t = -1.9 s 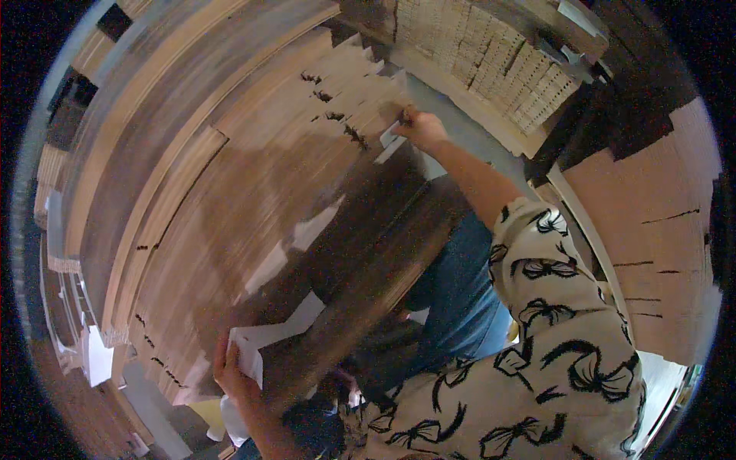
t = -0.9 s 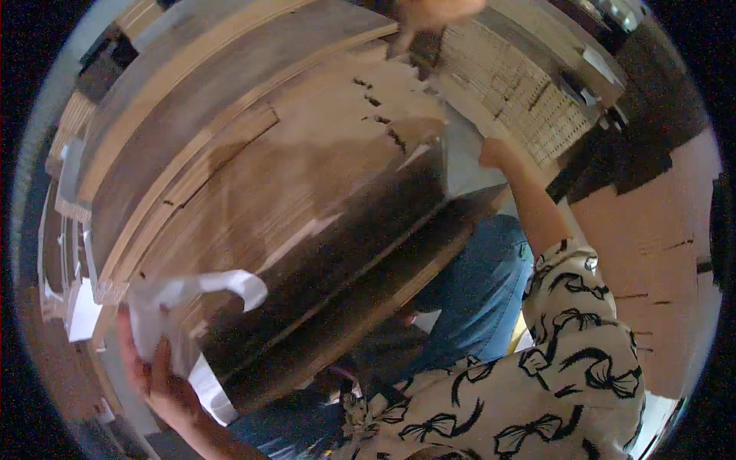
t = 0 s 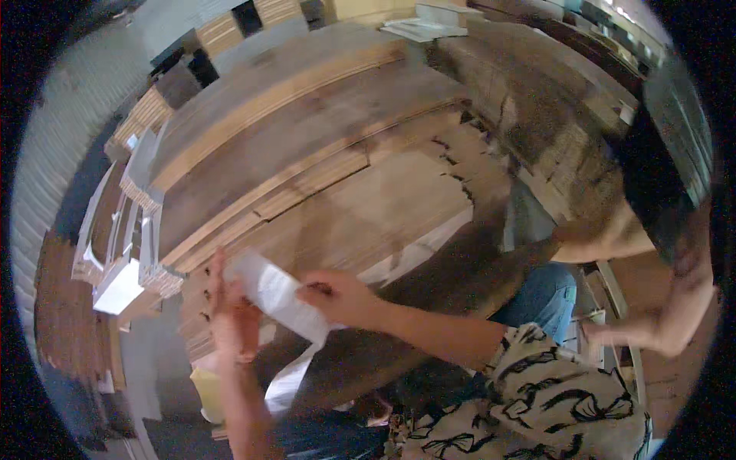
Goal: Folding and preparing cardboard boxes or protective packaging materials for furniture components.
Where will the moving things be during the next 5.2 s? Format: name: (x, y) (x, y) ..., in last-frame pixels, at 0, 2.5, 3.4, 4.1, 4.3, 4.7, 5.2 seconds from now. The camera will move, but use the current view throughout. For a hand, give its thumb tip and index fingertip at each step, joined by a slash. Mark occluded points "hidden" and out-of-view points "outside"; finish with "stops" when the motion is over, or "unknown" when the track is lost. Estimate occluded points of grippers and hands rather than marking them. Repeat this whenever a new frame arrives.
white label backing strip: (274, 293) (313, 362) (271, 355) (292, 360) (308, 358) (313, 344) (316, 348)
small white label: hidden hidden hidden hidden hidden (442, 233) (494, 203)
long flat cardboard sheet: (385, 290) (423, 285) (350, 372) hidden hidden hidden hidden
left hand: (246, 289)/(230, 256) (294, 372)/(282, 357) (252, 352)/(223, 320) (288, 354)/(278, 330) (298, 338)/(300, 321) (274, 331)/(295, 325) (286, 331)/(298, 328)
right hand: (299, 298)/(300, 296) (519, 185)/(522, 188) (436, 234)/(432, 229) (297, 339)/(287, 330) (317, 336)/(309, 330) (447, 233)/(449, 222) (496, 202)/(504, 196)

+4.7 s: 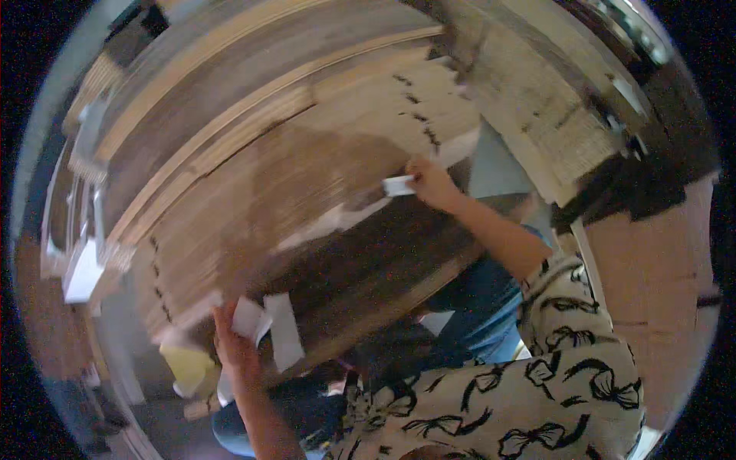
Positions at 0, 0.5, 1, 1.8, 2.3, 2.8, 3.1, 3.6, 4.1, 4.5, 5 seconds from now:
white label backing strip: (258, 319) (262, 321) (259, 325) (202, 325) (235, 341) (253, 347) (248, 311) (253, 327) (261, 318) (258, 321) (172, 351)
small white label: (399, 185) (461, 153) (458, 153) hidden hidden hidden hidden hidden hidden hidden hidden
small white label: hidden hidden hidden hidden hidden hidden (286, 260) (466, 152) (469, 148) (469, 148) hidden
long flat cardboard sheet: (351, 255) (351, 255) (355, 247) (313, 336) hidden hidden hidden hidden hidden hidden hidden
long flat cardboard sheet: hidden hidden hidden hidden hidden hidden (336, 262) (336, 262) (336, 262) (372, 236) (361, 309)
left hand: (215, 309)/(237, 298) (228, 307)/(241, 300) (230, 312)/(242, 307) (196, 335)/(162, 307) (231, 341)/(214, 312) (241, 322)/(238, 302) (210, 308)/(223, 294) (228, 309)/(232, 301) (235, 300)/(246, 292) (253, 314)/(240, 300) (152, 378)/(120, 361)
right hand: (405, 186)/(408, 173) (464, 153)/(474, 147) (476, 134)/(482, 140) (437, 168)/(434, 164) (242, 338)/(244, 328) (257, 318)/(249, 313) (312, 256)/(314, 250) (470, 152)/(478, 149) (483, 136)/(491, 139) (484, 132)/(488, 136) (486, 161)/(485, 156)

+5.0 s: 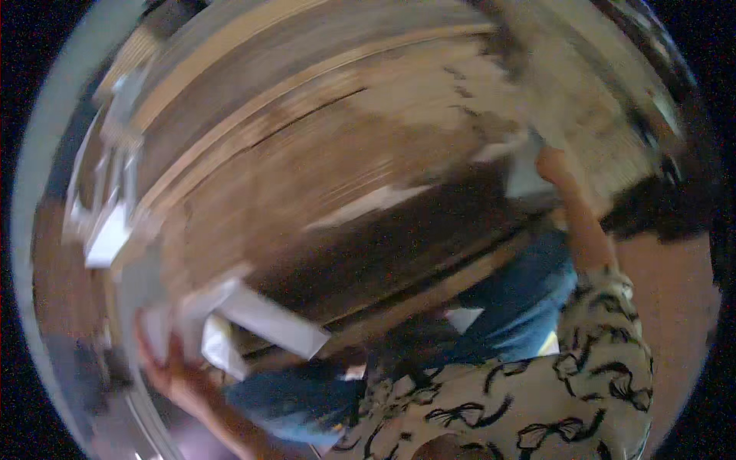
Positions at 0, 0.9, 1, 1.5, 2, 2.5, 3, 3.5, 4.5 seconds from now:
white label backing strip: (201, 310) (278, 315) (282, 313) (280, 300) (283, 297) (290, 291) (262, 300) (256, 291) (252, 330)
small white label: hidden hidden hidden (392, 199) (520, 145) (519, 142) (532, 164) hidden hidden
long flat cardboard sheet: hidden hidden hidden (396, 231) (396, 231) (399, 221) (387, 206) hidden hidden
left hand: (174, 337)/(142, 315) (274, 310)/(264, 282) (278, 307)/(267, 278) (220, 287)/(243, 277) (237, 281)/(263, 273) (241, 277)/(270, 266) (222, 304)/(195, 286) (258, 297)/(225, 261) (245, 323)/(248, 302)
right hand: (540, 163)/(539, 157) (278, 292)/(275, 277) (287, 296)/(279, 285) (412, 197)/(413, 192) (524, 145)/(530, 142) (532, 129)/(537, 135) (539, 146)/(543, 154) (358, 249)/(347, 221) (264, 317)/(257, 313)

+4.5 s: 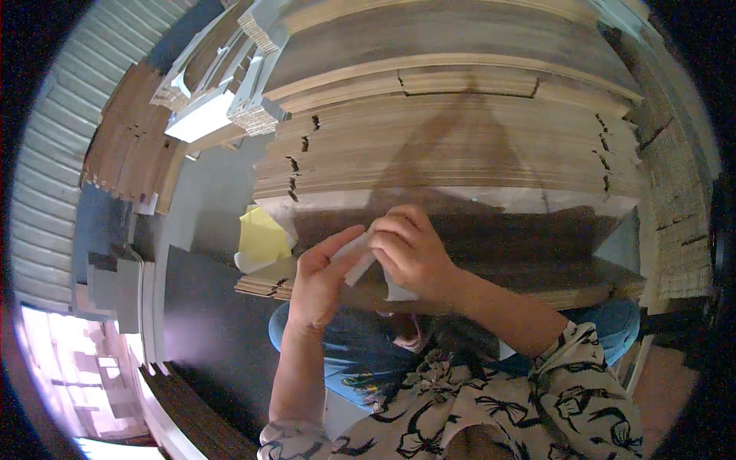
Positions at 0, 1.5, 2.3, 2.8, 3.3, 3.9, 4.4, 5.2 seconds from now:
white label backing strip: (359, 259) (393, 257) hidden hidden (232, 221) (340, 247) (380, 269) (394, 249)
long flat cardboard sheet: (454, 230) (454, 230) (480, 206) (453, 245) hidden hidden hidden hidden
left hand: (358, 249)/(363, 231) (310, 211)/(326, 217) (415, 137)/(411, 140) (227, 138)/(241, 130) (241, 226)/(218, 184) (337, 235)/(329, 191) (378, 251)/(378, 222) (356, 208)/(387, 204)
right hand: (377, 252)/(377, 244) (613, 207)/(616, 205) (629, 196)/(628, 201) (635, 246)/(641, 246) (591, 217)/(589, 209) (372, 245)/(369, 241) (402, 247)/(407, 232) (565, 204)/(569, 204)

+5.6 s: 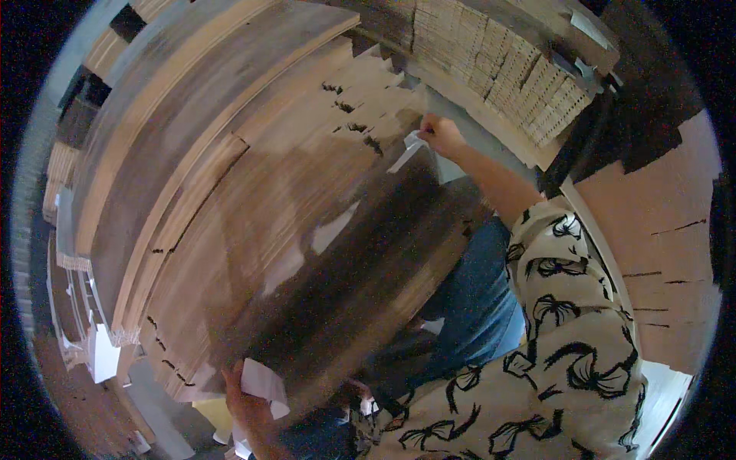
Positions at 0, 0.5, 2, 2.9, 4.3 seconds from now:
white label backing strip: (262, 385) (260, 392) (261, 419) (264, 394) (214, 444)
left hand: (226, 372)/(240, 360) (230, 386)/(238, 371) (249, 412)/(235, 393) (226, 387)/(241, 375) (216, 450)/(177, 431)
right hand: (419, 138)/(426, 132) (419, 112)/(426, 114) (263, 403)/(255, 392) (417, 147)/(423, 143) (432, 146)/(431, 139)

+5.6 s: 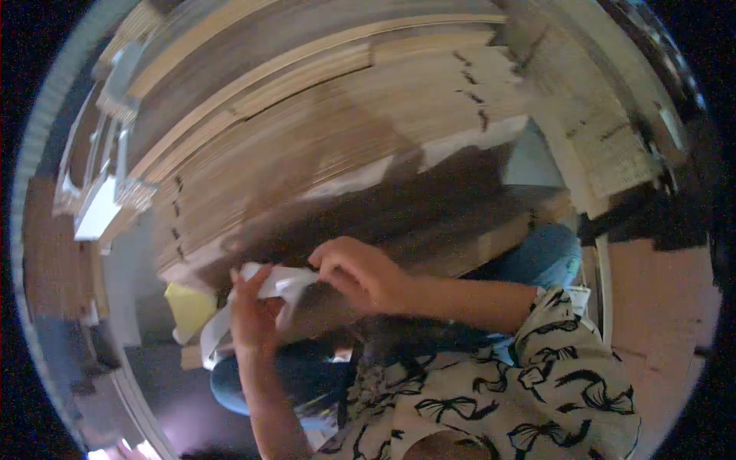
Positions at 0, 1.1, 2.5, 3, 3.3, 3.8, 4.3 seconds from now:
white label backing strip: (270, 284) (275, 295) (194, 326) (233, 305) (259, 323) (262, 320) (270, 313)
small white label: (299, 277) (498, 132) hidden hidden hidden hidden hidden
long flat cardboard sheet: (362, 209) (420, 185) (361, 220) hidden hidden hidden hidden
left hand: (239, 279)/(267, 269) (241, 279)/(257, 273) (181, 343)/(149, 314) (227, 307)/(204, 266) (238, 319)/(227, 290) (252, 314)/(247, 289) (269, 307)/(272, 292)
right hand: (327, 281)/(327, 273) (521, 117)/(527, 122) (533, 147)/(540, 143) (270, 315)/(257, 293) (275, 318)/(280, 309) (284, 320)/(275, 289) (295, 306)/(289, 296)

